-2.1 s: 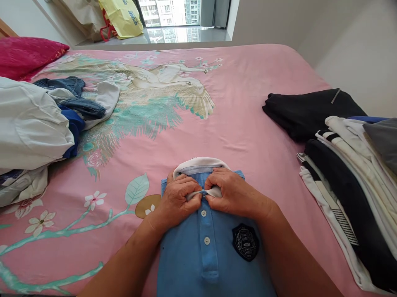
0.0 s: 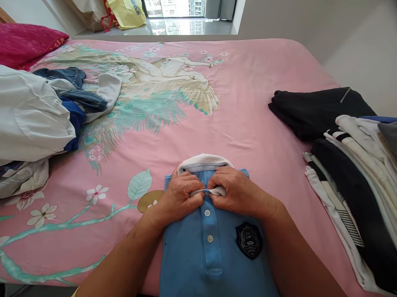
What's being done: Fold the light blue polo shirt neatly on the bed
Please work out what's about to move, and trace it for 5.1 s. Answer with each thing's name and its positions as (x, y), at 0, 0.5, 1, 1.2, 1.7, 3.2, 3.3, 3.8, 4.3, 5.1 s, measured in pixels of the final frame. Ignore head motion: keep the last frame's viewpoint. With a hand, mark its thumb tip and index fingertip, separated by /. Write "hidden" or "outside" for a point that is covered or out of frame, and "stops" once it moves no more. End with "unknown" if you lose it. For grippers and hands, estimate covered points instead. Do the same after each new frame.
left hand: (200, 192)/(203, 199) (203, 193)/(205, 195) (206, 195)/(205, 196) (203, 196)/(205, 196) (206, 195)/(205, 195) (180, 166)/(182, 165) (183, 170)/(184, 169) (172, 170)/(180, 164) (180, 168)/(185, 166) (184, 167)/(189, 166)
right hand: (214, 194)/(213, 193) (215, 193)/(216, 196) (216, 190)/(214, 193) (216, 190)/(212, 192) (217, 193)/(212, 194) (238, 157)/(230, 161) (234, 159)/(228, 161) (234, 162)/(230, 162) (230, 162)/(226, 164) (222, 165)/(220, 164)

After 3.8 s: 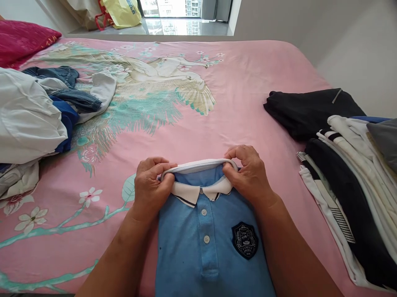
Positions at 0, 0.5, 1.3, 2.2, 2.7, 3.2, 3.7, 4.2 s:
light blue polo shirt: (210, 241) (210, 241) (210, 241) (211, 241) (210, 244) (209, 243) (209, 253) (210, 253)
left hand: (167, 171)/(176, 165) (175, 169)/(181, 167) (180, 168)/(185, 166) (177, 173)/(180, 164) (165, 176)/(173, 172) (160, 175)/(167, 165) (140, 204)/(147, 190) (215, 191)/(211, 189)
right hand: (230, 162)/(225, 162) (225, 162)/(221, 164) (218, 165)/(216, 165) (232, 163)/(223, 164) (238, 160)/(230, 158) (232, 169)/(230, 166) (242, 178)/(234, 170) (226, 168)/(217, 166)

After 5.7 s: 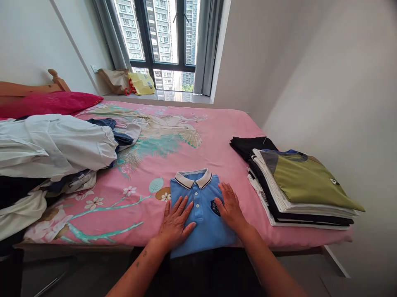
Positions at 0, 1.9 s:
light blue polo shirt: (200, 213) (337, 175)
left hand: (194, 223)/(195, 203) (306, 156)/(299, 151)
right hand: (216, 198)/(217, 185) (384, 150)/(362, 152)

